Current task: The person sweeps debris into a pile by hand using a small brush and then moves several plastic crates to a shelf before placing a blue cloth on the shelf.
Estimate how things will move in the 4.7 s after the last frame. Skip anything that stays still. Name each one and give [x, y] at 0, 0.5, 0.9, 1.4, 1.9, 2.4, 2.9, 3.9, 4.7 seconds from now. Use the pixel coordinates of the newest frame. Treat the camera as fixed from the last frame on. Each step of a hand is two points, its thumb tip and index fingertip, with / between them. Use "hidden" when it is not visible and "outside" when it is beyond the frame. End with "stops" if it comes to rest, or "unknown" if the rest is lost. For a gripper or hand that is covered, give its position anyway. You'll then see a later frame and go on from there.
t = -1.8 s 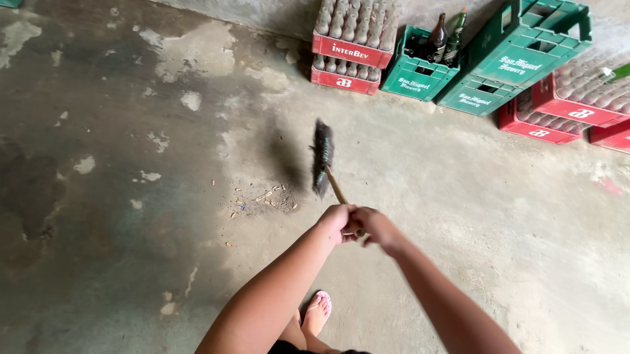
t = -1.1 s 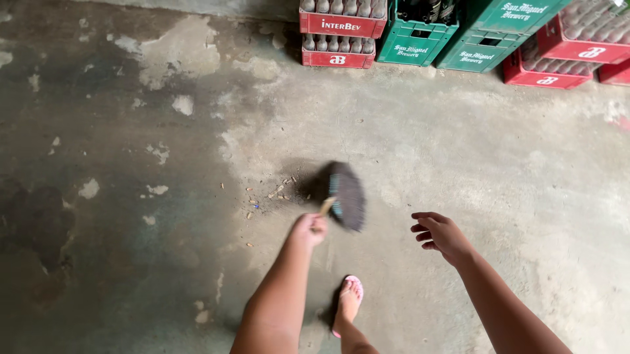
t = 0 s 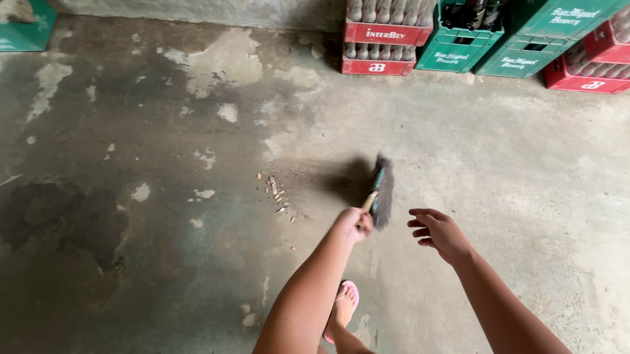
dark-bristled broom with wooden handle: [377, 194] [312, 167] [357, 159] [254, 183] [288, 172] [241, 213] [301, 232] [259, 262] [175, 231]
left hand: [363, 210]/[363, 212] [318, 202]/[317, 204] [336, 178]/[342, 175] [251, 200]/[251, 202] [278, 209]/[276, 213] [243, 238]/[238, 241] [281, 272]/[276, 279] [235, 290]/[228, 299] [173, 274]/[165, 282]
right hand: [421, 216]/[410, 214] [430, 206]/[419, 205] [431, 209]/[420, 209] [410, 223]/[401, 222] [330, 198]/[328, 190] [328, 244]/[326, 236] [340, 253]/[336, 245] [298, 300]/[298, 289] [235, 300]/[237, 290]

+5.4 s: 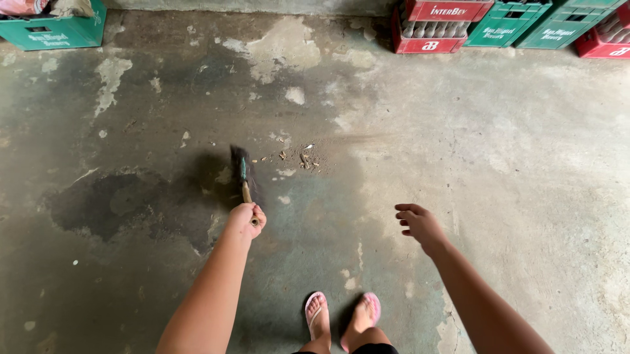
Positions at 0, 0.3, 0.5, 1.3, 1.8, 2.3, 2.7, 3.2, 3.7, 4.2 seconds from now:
dark-bristled broom with wooden handle: [244, 179] [307, 137] [367, 138] [254, 109] [384, 92] [345, 101] [300, 77] [313, 102] [205, 80] [262, 98]
left hand: [256, 203]/[256, 206] [309, 174]/[309, 179] [347, 161]/[345, 166] [270, 139]/[270, 142] [369, 113]/[373, 114] [322, 119]/[321, 118] [310, 116]/[309, 117] [300, 116]/[299, 117] [217, 111]/[215, 112] [245, 117]/[247, 116]
right hand: [403, 212]/[396, 208] [406, 190]/[399, 187] [411, 168]/[403, 166] [398, 126]/[390, 127] [422, 134]/[415, 132] [426, 143]/[420, 142] [400, 121]/[393, 121] [390, 129]/[386, 130] [315, 103]/[311, 105] [321, 110]/[319, 112]

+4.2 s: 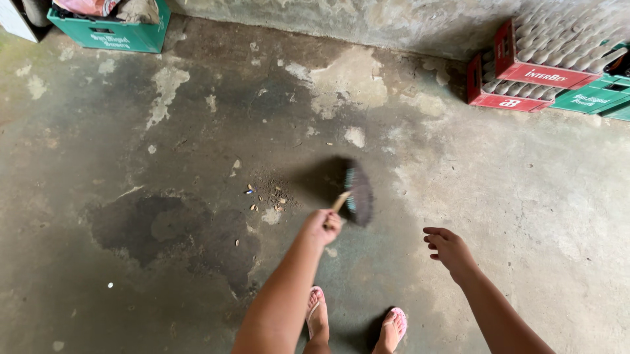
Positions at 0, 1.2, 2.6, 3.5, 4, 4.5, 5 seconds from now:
dark-bristled broom with wooden handle: [352, 194] [436, 199] [383, 150] [302, 136] [193, 151] [264, 180] [183, 175]
left hand: [330, 211]/[334, 211] [409, 223]/[403, 228] [357, 171]/[357, 169] [284, 154]/[286, 152] [208, 180]/[205, 181] [244, 202]/[245, 201] [205, 213]/[205, 217]
right hand: [432, 236]/[424, 232] [490, 254]/[483, 248] [503, 223]/[494, 220] [365, 176]/[362, 172] [328, 185]/[327, 180] [351, 215]/[348, 209] [353, 223]/[349, 218]

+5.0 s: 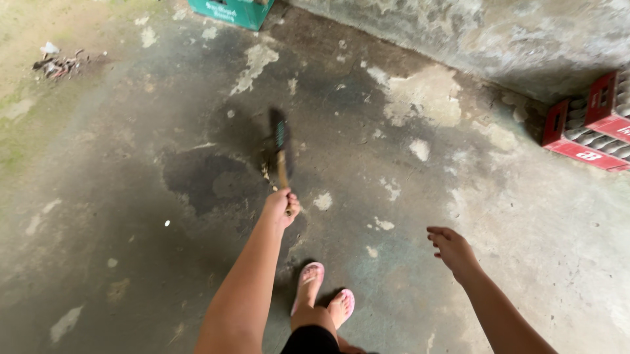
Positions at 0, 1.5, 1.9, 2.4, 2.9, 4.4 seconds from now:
dark-bristled broom with wooden handle: [281, 151] [279, 225] [206, 166] [201, 195] [147, 185] [227, 143]
left hand: [289, 190]/[288, 193] [258, 235]/[258, 239] [210, 210]/[207, 217] [190, 220]/[187, 223] [122, 220]/[118, 226] [230, 169]/[227, 170]
right hand: [433, 236]/[427, 230] [326, 248]/[328, 242] [322, 246]/[323, 240] [295, 229]/[295, 224] [279, 224]/[280, 219] [343, 201]/[343, 198]

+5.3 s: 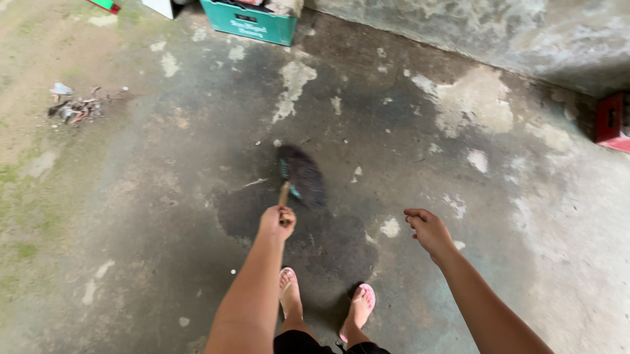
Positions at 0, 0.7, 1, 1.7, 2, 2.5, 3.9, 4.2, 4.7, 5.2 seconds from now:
dark-bristled broom with wooden handle: [293, 181] [295, 168] [245, 173] [278, 182] [207, 170] [268, 149] [222, 173] [230, 127] [377, 124] [372, 130]
left hand: [285, 204]/[284, 206] [280, 203]/[279, 205] [253, 199]/[252, 200] [266, 203]/[267, 203] [213, 198]/[214, 200] [257, 186]/[257, 187] [229, 198]/[227, 199] [248, 165]/[247, 167] [361, 155]/[357, 158] [350, 146]/[351, 145]
right hand: [409, 218]/[404, 212] [359, 200]/[355, 195] [366, 201]/[363, 197] [366, 193]/[362, 189] [360, 198]/[357, 193] [354, 197]/[351, 193] [367, 212]/[366, 207] [373, 209]/[370, 204] [429, 191]/[423, 188] [458, 180]/[451, 179]

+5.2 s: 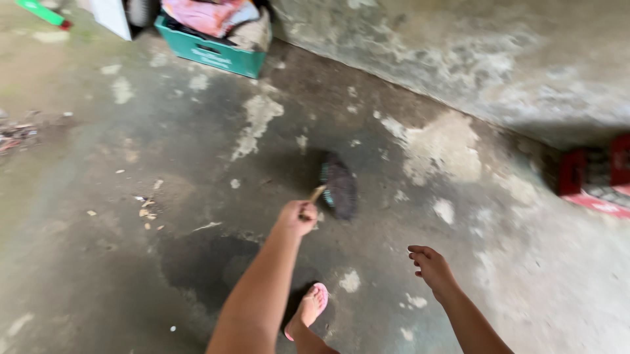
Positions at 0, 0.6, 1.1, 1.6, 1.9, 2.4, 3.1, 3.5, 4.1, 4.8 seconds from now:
dark-bristled broom with wooden handle: [331, 188] [274, 155] [200, 183] [127, 150] [183, 183] [105, 162] [43, 185] [92, 182] [38, 213] [107, 210]
left hand: [307, 205]/[308, 204] [282, 202]/[282, 205] [187, 206]/[186, 207] [148, 201]/[150, 207] [170, 206]/[167, 209] [120, 217]/[123, 223] [74, 220]/[74, 224] [90, 234]/[88, 239] [76, 263]/[77, 271] [100, 232]/[96, 233]
right hand: [415, 254]/[410, 249] [369, 208]/[364, 203] [313, 199]/[310, 196] [261, 190]/[259, 187] [268, 182]/[265, 179] [264, 180]/[261, 177] [189, 222]/[191, 215] [200, 238]/[201, 231] [222, 267]/[224, 258] [136, 240]/[140, 231]

